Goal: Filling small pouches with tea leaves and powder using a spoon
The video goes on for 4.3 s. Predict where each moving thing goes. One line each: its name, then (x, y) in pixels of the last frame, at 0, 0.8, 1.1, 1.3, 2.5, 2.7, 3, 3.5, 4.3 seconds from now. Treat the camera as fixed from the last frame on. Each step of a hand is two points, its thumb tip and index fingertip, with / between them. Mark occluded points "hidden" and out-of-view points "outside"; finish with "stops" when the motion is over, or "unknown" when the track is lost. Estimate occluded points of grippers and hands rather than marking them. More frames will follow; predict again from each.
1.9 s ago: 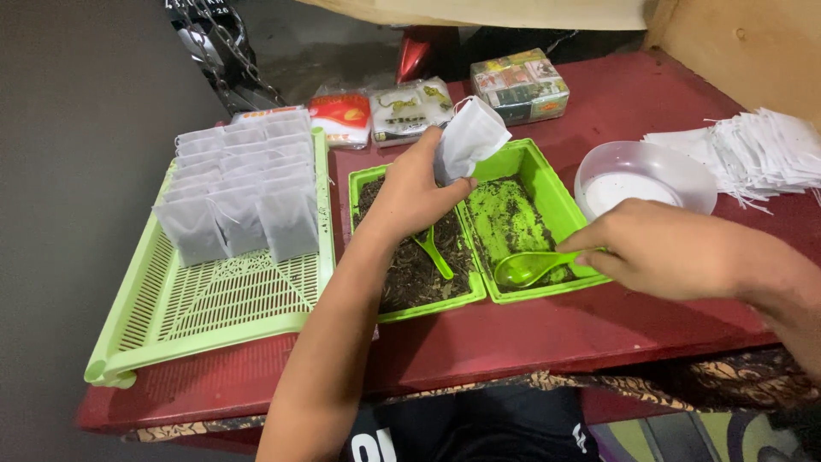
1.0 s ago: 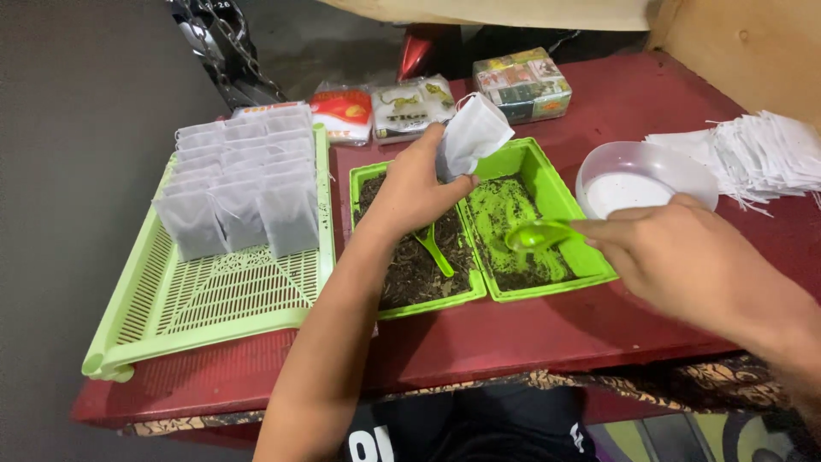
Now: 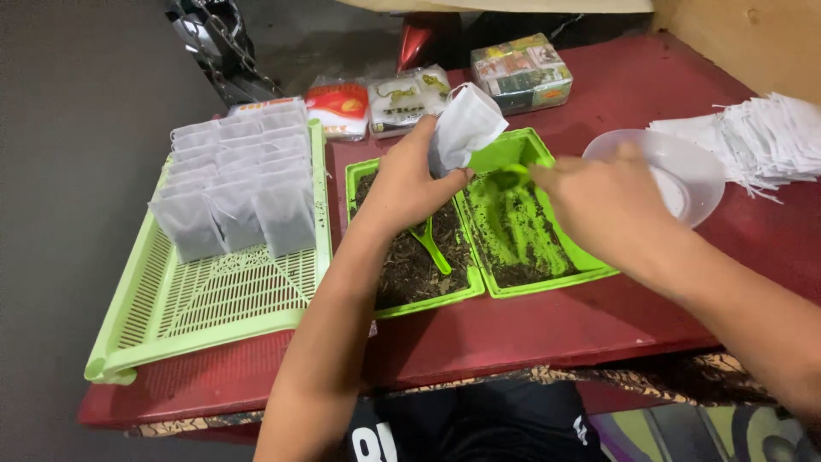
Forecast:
green plastic spoon: (520, 176) (537, 199) (503, 156) (500, 178) (519, 250) (510, 247) (521, 228) (586, 101) (571, 56)
right hand: (562, 185)/(535, 180) (571, 204)/(562, 210) (534, 156)/(520, 147) (534, 180)/(521, 178) (507, 257)/(533, 267) (501, 215)/(508, 231) (516, 184)/(515, 205) (606, 34)/(605, 67) outside/(599, 18)

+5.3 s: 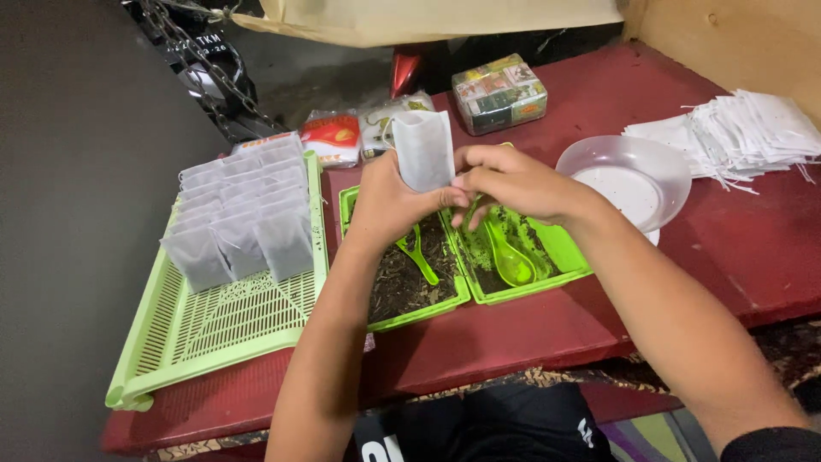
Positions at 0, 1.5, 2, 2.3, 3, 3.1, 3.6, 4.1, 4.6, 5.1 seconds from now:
white drawstring tea pouch: (425, 151) (443, 117) (451, 129) (455, 134) (443, 155) (444, 151) (451, 162) (447, 161) (460, 165) (553, 170)
left hand: (471, 192)/(424, 166) (446, 153)/(442, 155) (450, 156)/(447, 157) (454, 163)/(447, 160) (456, 159)/(441, 168) (457, 157)/(441, 166) (455, 157)/(439, 164) (423, 142)/(423, 144) (432, 155)/(422, 159) (502, 158)/(493, 154)
right hand: (455, 180)/(443, 184) (462, 159)/(456, 156) (463, 156)/(454, 143) (460, 151)/(455, 136) (449, 165)/(441, 144) (452, 163)/(444, 143) (464, 134)/(468, 136) (467, 134)/(472, 137) (476, 143)/(485, 140) (565, 151)/(572, 149)

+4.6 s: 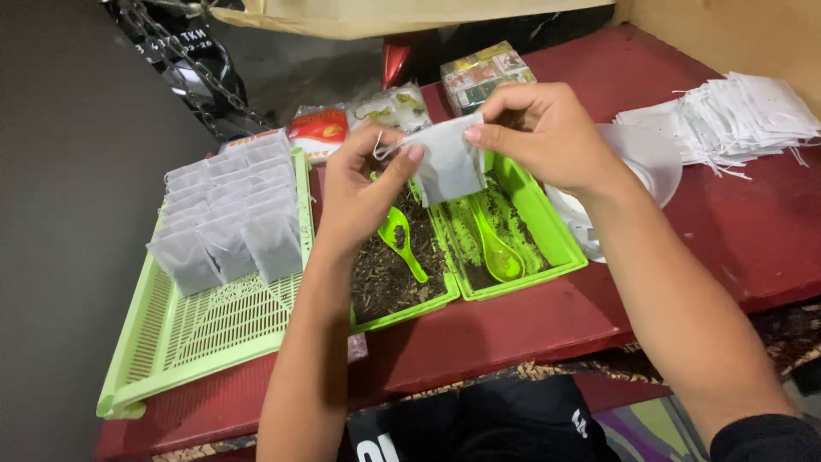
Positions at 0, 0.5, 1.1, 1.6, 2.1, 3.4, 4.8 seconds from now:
white drawstring tea pouch: (448, 160) (538, 165) (627, 136) (621, 134) (613, 135) (622, 129) (622, 129)
left hand: (420, 151)/(410, 155) (492, 151)/(482, 148) (592, 121)/(587, 120) (585, 117)/(581, 115) (575, 111)/(575, 108) (538, 242)/(537, 240) (504, 242)/(503, 237)
right hand: (465, 136)/(475, 133) (557, 142)/(564, 140) (658, 120)/(664, 124) (657, 114)/(656, 116) (649, 111)/(648, 106) (559, 239)/(541, 239) (509, 218)/(536, 236)

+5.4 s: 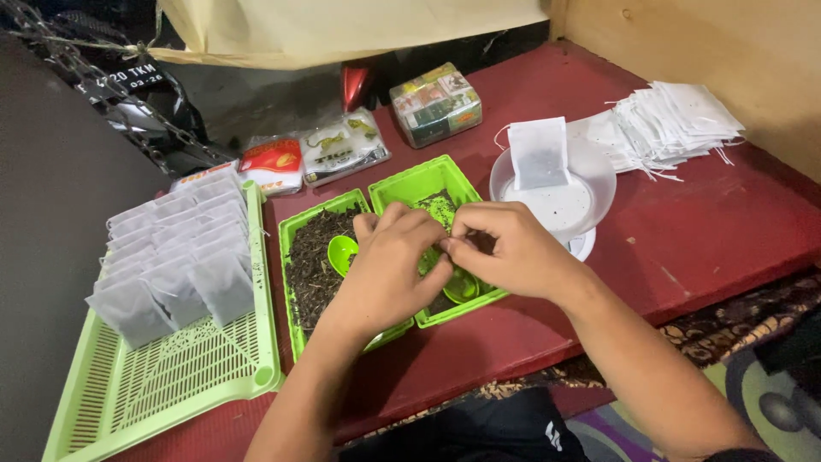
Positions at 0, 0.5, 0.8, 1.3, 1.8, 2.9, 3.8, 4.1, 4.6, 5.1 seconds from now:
white drawstring tea pouch: (539, 154) (538, 156) (537, 156) (533, 160) (513, 129) (356, 198) (351, 199) (347, 202) stops
left hand: (445, 264)/(445, 259) (482, 192)/(479, 183) (492, 129)/(490, 132) (512, 138)/(508, 136) (487, 117)/(484, 115) (340, 201)/(329, 204) (351, 200)/(351, 191) (344, 198)/(343, 195) (345, 198)/(347, 185) (347, 202)/(344, 197)
right hand: (450, 242)/(468, 254) (486, 171)/(496, 177) (534, 126)/(534, 126) (545, 135)/(547, 128) (534, 104)/(540, 105) (377, 185)/(373, 185) (363, 200)/(361, 195) (359, 197)/(363, 197) stops

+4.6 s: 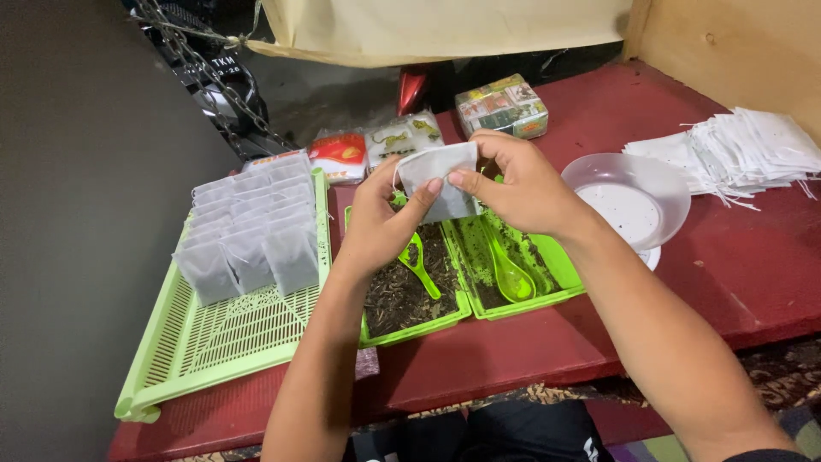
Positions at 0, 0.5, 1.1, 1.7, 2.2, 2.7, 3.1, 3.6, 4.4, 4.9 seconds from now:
white drawstring tea pouch: (440, 182) (435, 184) (439, 178) (431, 175) (430, 174) (433, 176) (440, 180) (431, 175) (424, 146) (414, 147)
left hand: (437, 182)/(438, 170) (437, 186)/(433, 181) (442, 182)/(440, 173) (432, 176)/(435, 167) (431, 176)/(432, 168) (436, 176)/(434, 174) (439, 184)/(434, 186) (429, 178)/(427, 173) (430, 181)/(425, 169) (424, 179)/(420, 171)
right hand: (451, 174)/(452, 178) (448, 177)/(448, 181) (451, 177)/(442, 171) (444, 193)/(439, 178) (444, 207)/(432, 187) (436, 220)/(434, 196) (427, 222)/(444, 226) (427, 218)/(445, 228) (446, 183)/(438, 180) (449, 186)/(440, 170)

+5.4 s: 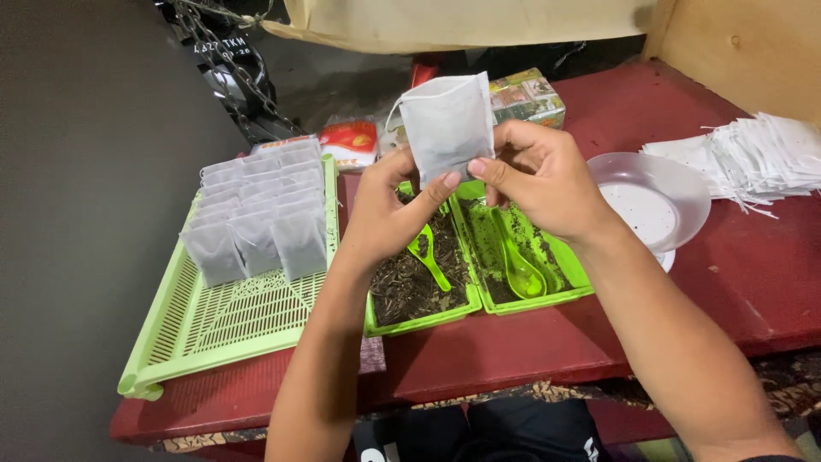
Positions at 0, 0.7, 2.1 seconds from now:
white drawstring tea pouch: (449, 128) (440, 124) (430, 154)
left hand: (465, 171)/(452, 174) (455, 171)/(454, 168) (404, 145)/(406, 147)
right hand: (474, 163)/(467, 155) (471, 171)/(465, 168) (465, 186)/(457, 174)

